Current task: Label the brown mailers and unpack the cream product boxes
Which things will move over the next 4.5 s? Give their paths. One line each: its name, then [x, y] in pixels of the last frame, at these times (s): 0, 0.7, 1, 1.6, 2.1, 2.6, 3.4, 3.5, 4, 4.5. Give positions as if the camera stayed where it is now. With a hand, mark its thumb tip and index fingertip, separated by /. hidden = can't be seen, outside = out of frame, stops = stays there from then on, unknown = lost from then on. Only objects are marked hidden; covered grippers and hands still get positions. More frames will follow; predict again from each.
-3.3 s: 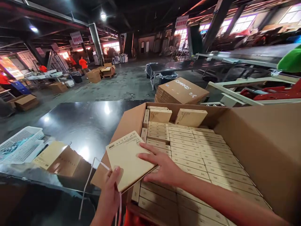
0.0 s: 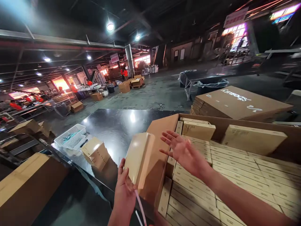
cream product box: [139, 159] [173, 157] [160, 178] [156, 177] [159, 177] [159, 176] [163, 177] [164, 180] [165, 182] [159, 181]
white label backing strip: [140, 206] [106, 173] [110, 170] [109, 165] [102, 172] [97, 177] [102, 173] [97, 172] [101, 184] [93, 191]
left hand: [127, 166]/[124, 159] [119, 173]/[117, 168] [140, 171]/[132, 166] [136, 172]/[135, 160] [131, 170]/[135, 164] [132, 168]/[136, 163] [137, 168]/[142, 159] [138, 170]/[146, 163] [140, 172]/[151, 164] [144, 173]/[153, 164]
right hand: [184, 140]/[165, 132] [191, 142]/[190, 132] [179, 170]/[183, 156] [176, 170]/[165, 157] [173, 169]/[169, 158] [173, 169]/[168, 158] [176, 170]/[166, 153] [172, 173]/[161, 156] [169, 173]/[157, 161] [173, 170]/[164, 163]

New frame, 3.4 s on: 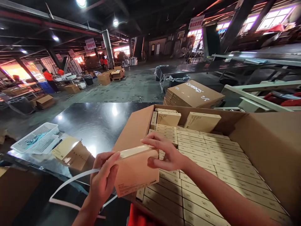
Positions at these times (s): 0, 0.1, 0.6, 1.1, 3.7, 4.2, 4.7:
cream product box: [136, 170] [138, 172] [138, 175] [132, 176] [70, 141] stops
cream product box: [151, 132] [151, 132] [151, 132] [151, 132] [151, 132] [152, 145] [158, 138]
white label backing strip: [71, 180] [62, 182] [67, 195] [57, 207] hidden hidden [111, 173]
left hand: [113, 164]/[118, 154] [114, 165]/[122, 157] [117, 167]/[126, 158] [120, 167]/[128, 158] unknown
right hand: [150, 158]/[141, 144] [146, 161]/[136, 148] [144, 162]/[132, 153] [147, 158]/[139, 154] [151, 150]/[152, 146] [146, 147]/[155, 137] [183, 147]/[173, 129]

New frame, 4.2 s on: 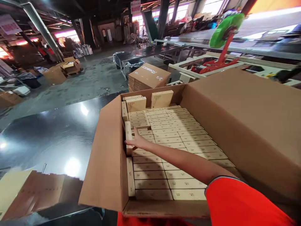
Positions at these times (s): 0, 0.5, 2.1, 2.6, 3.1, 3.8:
cream product box: [129, 137] [132, 131] [4, 188] stops
cream product box: [125, 111] [125, 111] [125, 111] [128, 106] [85, 155] [20, 209]
white label backing strip: hidden [87, 206] hidden hidden hidden outside
right hand: [124, 142]/[129, 128] [155, 133]/[142, 117] [130, 119]/[131, 115] [131, 111]/[131, 104] [114, 182]/[98, 178] [48, 167]/[59, 155]

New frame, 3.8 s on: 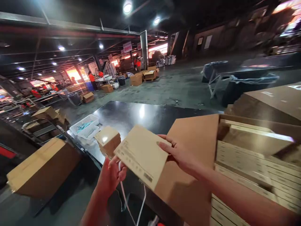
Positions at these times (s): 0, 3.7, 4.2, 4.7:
cream product box: [142, 155] [116, 135] stops
bunch of cream product boxes: [254, 138] [185, 176] [182, 181] [164, 173]
white label backing strip: [125, 198] hidden hidden [132, 161]
right hand: [155, 142]/[152, 138] [225, 143]/[186, 131] [210, 151]/[185, 140] [190, 152]/[172, 134]

